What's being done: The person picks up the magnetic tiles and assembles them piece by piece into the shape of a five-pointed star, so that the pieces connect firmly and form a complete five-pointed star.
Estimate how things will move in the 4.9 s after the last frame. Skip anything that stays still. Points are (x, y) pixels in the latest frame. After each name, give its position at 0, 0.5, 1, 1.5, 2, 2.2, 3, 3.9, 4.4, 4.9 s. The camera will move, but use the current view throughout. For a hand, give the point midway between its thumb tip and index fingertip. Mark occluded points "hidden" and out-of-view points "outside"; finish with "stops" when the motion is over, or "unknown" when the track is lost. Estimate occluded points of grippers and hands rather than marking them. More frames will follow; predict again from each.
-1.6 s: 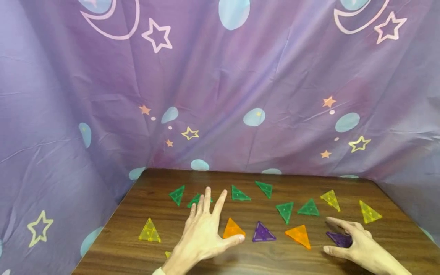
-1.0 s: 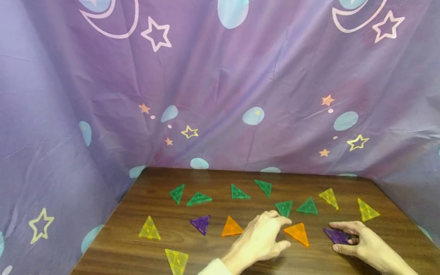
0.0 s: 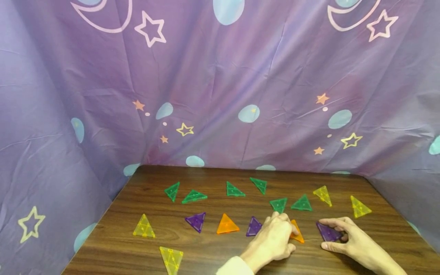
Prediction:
purple triangle tile: (328, 233) (328, 234) (325, 237) (317, 237) stops
orange triangle tile: (296, 231) (300, 234) (302, 233) (304, 232) (304, 231) (304, 231) (299, 232) stops
purple triangle tile: (254, 228) (254, 228) (254, 228) (254, 228) (254, 228) (254, 228) hidden (260, 232) (276, 241) (287, 239)
left hand: (301, 238) (303, 239) (305, 239) (308, 240) (307, 240) (307, 240) (294, 214) (262, 228) (276, 236) (288, 235)
right hand: (324, 230) (322, 230) (317, 232) (311, 232) stops

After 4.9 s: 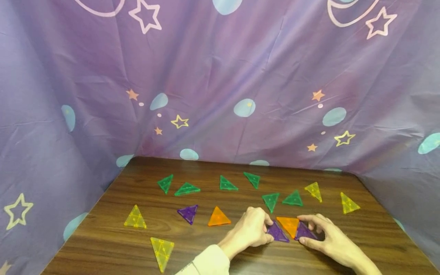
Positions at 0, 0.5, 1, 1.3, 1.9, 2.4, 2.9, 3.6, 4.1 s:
orange triangle tile: (219, 218) (219, 218) (219, 218) (219, 218) (222, 219) (222, 221) (227, 230) (237, 242) (269, 257)
left hand: (278, 229) (280, 229) (279, 225) (269, 216) (229, 210) (226, 214) (227, 224) (238, 239) (265, 254)
right hand: (302, 225) (302, 227) (302, 226) (301, 227) (301, 227) (311, 217) (308, 219) stops

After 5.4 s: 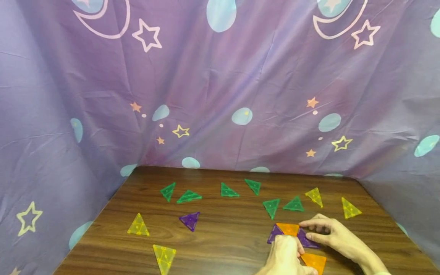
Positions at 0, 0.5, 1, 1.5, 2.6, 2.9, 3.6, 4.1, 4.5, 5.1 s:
orange triangle tile: (315, 264) (312, 257) (313, 257) (309, 256) stops
purple triangle tile: (190, 221) (190, 221) (190, 221) (190, 221) (193, 216) (194, 219) (200, 222) (214, 232) (236, 245) (269, 256)
left hand: (313, 259) (313, 256) (312, 241) (269, 214) (202, 217) (204, 218) (203, 219) (215, 230) (238, 242) (269, 251)

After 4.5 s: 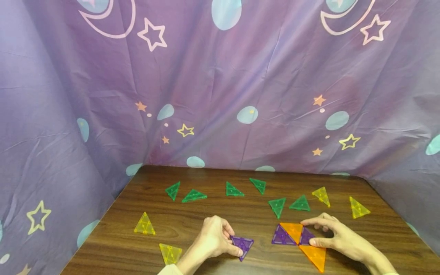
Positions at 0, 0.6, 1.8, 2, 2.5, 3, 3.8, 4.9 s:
purple triangle tile: (242, 246) (276, 256) (285, 253) (285, 253) (285, 252) (284, 252) (285, 258) (285, 258)
left hand: (243, 242) (275, 252) (286, 249) (286, 249) (285, 248) (285, 248) (305, 196) (329, 194)
right hand: (311, 228) (310, 228) (310, 228) (316, 218) (351, 203) (365, 203) (361, 204) (359, 206)

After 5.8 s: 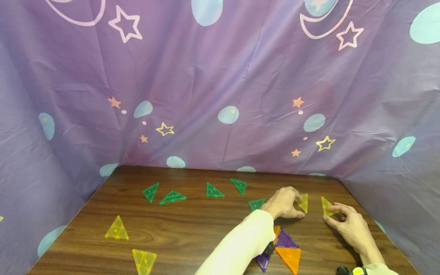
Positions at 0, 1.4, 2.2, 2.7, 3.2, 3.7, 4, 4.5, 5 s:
yellow triangle tile: (302, 202) (312, 205) stops
left hand: (308, 206) (311, 204) (258, 202) (256, 207) (258, 206) stops
right hand: (328, 209) (327, 207) (326, 206) (324, 199) (293, 203) (290, 207) (288, 206) (286, 207) (284, 209)

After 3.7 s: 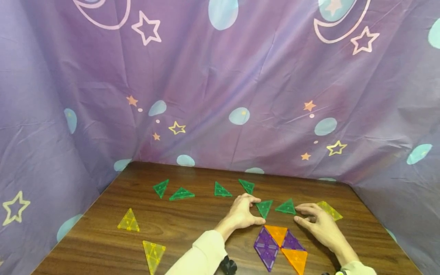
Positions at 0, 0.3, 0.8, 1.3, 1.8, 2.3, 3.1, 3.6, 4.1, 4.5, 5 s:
green triangle tile: (265, 208) (264, 208) (265, 208) (265, 208) (271, 207) (275, 208) (277, 209) (278, 209) (278, 208) (276, 211) hidden
left hand: (268, 209) (268, 210) (269, 209) (268, 208) (275, 207) (277, 209) (274, 209) (243, 195) (228, 194) stops
right hand: (298, 210) (296, 209) (294, 210) (291, 211) (291, 212) (290, 212) (291, 211) (291, 211) (293, 208) (284, 192) (260, 187)

